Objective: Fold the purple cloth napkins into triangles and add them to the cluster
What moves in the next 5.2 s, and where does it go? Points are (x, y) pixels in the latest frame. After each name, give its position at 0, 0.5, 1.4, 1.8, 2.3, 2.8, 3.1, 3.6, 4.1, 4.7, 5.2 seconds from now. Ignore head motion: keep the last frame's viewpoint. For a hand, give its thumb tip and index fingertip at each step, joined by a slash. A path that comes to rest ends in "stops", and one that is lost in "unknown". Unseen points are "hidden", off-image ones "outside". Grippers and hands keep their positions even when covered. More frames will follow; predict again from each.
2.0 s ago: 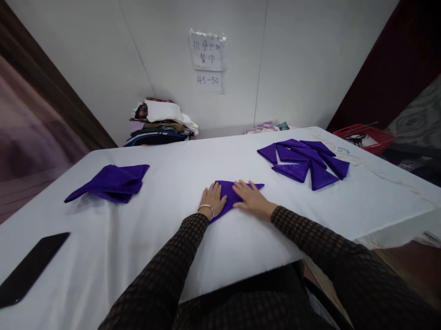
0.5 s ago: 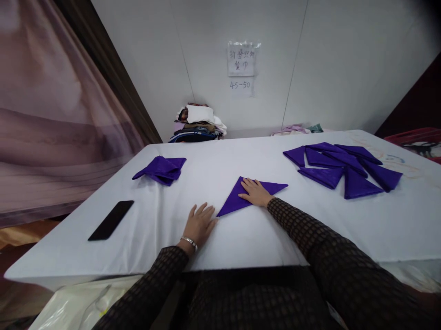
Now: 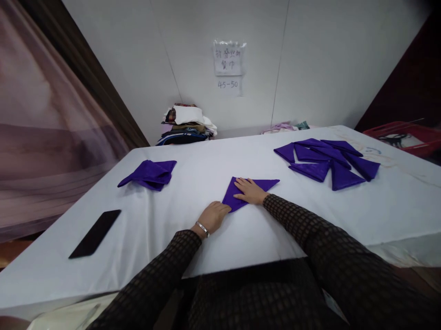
purple cloth napkin: (238, 193) (242, 201) (241, 199) (242, 199) (243, 198) (252, 194) stops
left hand: (224, 213)/(234, 211) (248, 206)/(248, 195) (251, 205)/(238, 191) (234, 194)/(237, 190) (227, 195)/(235, 191) (232, 194)/(232, 191) stops
right hand: (234, 197)/(233, 183) (238, 206)/(230, 191) (255, 178)/(255, 170) (249, 221)/(235, 213) (239, 217)/(234, 216) (260, 191)/(261, 189) (258, 183)/(258, 186) (262, 181)/(266, 184) (264, 180)/(266, 184) (265, 180)/(266, 182) (264, 179)/(264, 176)

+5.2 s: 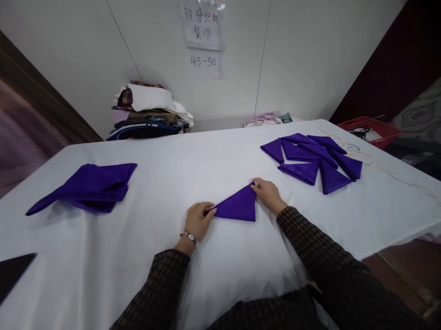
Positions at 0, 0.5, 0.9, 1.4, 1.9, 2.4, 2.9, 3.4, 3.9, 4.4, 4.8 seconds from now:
purple cloth napkin: (240, 207) (241, 206) (241, 206) (239, 205) (240, 206) (236, 203) (234, 200) (234, 203) stops
left hand: (214, 209)/(214, 206) (213, 208)/(213, 206) (211, 208)/(211, 205) (206, 208)/(208, 203) (222, 208)/(222, 201) (250, 218)/(243, 199) (247, 216)/(245, 199) (249, 215)/(241, 197) (249, 216)/(242, 198) (237, 218)/(228, 199) (214, 219)/(202, 203)
right hand: (253, 186)/(252, 181) (254, 184)/(254, 185) (255, 185)/(255, 186) (255, 185)/(255, 187) (254, 185)/(255, 187) (254, 183)/(254, 184) (223, 209)/(219, 195) (234, 191)/(233, 180) (225, 200)/(226, 184) (226, 201)/(226, 187) (225, 204)/(225, 189)

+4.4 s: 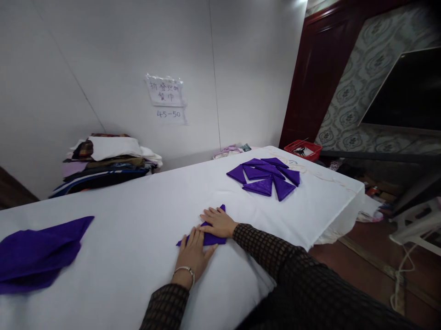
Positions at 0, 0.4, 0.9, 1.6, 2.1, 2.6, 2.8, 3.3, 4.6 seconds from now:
left hand: (214, 245)/(203, 229) (190, 253)/(176, 240) (211, 240)/(199, 226) (214, 238)/(202, 224) (214, 239)/(201, 225) (214, 240)/(202, 226) (215, 239)/(203, 226) (215, 239)/(203, 226) (202, 228)/(205, 227)
right hand: (200, 230)/(200, 217) (200, 233)/(200, 219) (202, 230)/(200, 219) (203, 230)/(200, 220) (214, 213)/(211, 207) (203, 231)/(199, 219) (206, 226)/(202, 217) (217, 219)/(214, 217) (220, 230)/(220, 222)

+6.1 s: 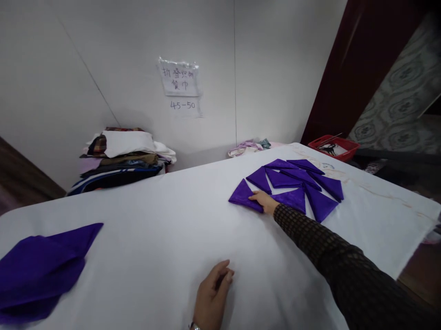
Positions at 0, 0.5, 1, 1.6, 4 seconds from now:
left hand: (230, 275)/(230, 264) (231, 274)/(228, 263) (232, 273)/(229, 263) (233, 274)/(230, 262) (62, 258)/(70, 268)
right hand: (247, 199)/(246, 196) (252, 198)/(250, 192) (250, 208)/(246, 196) (258, 209)/(249, 203) outside

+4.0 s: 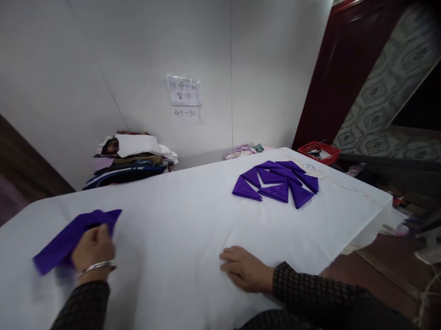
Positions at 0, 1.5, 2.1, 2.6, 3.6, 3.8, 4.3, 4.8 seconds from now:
purple cloth napkin: (74, 238) (221, 248) (214, 259) (214, 268) (207, 249) (207, 257) (203, 265) (203, 284)
left hand: (105, 225)/(108, 234) (214, 261)/(212, 273) (205, 242)/(202, 243) (199, 237)/(201, 240) (208, 252)/(208, 268) (202, 268)/(201, 288) (201, 280)/(189, 311) (196, 294)/outside
right hand: (231, 276)/(220, 274) (244, 233)/(238, 230) (230, 279)/(218, 279) (235, 297)/(220, 300) (214, 267)/(207, 256) (215, 267)/(216, 276) (205, 285)/(201, 286) (213, 262)/(211, 266)

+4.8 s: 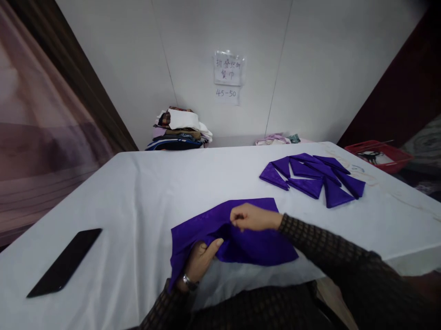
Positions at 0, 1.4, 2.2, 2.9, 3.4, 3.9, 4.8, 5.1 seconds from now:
purple cloth napkin: (229, 234) (234, 207) (234, 208) (223, 214) (226, 226) (227, 211) stops
left hand: (222, 239)/(212, 260) (173, 232)/(181, 223) (161, 255)/(180, 235) (159, 244)/(157, 247) (158, 238)/(154, 246) (184, 200)/(181, 206) (179, 196)/(179, 201) (179, 195)/(178, 201)
right hand: (237, 224)/(234, 225) (287, 239)/(274, 233) (288, 216)/(284, 215) (283, 219)/(278, 219) (290, 228)/(291, 231) (269, 197)/(270, 199) (270, 195)/(271, 198) (271, 193)/(272, 197)

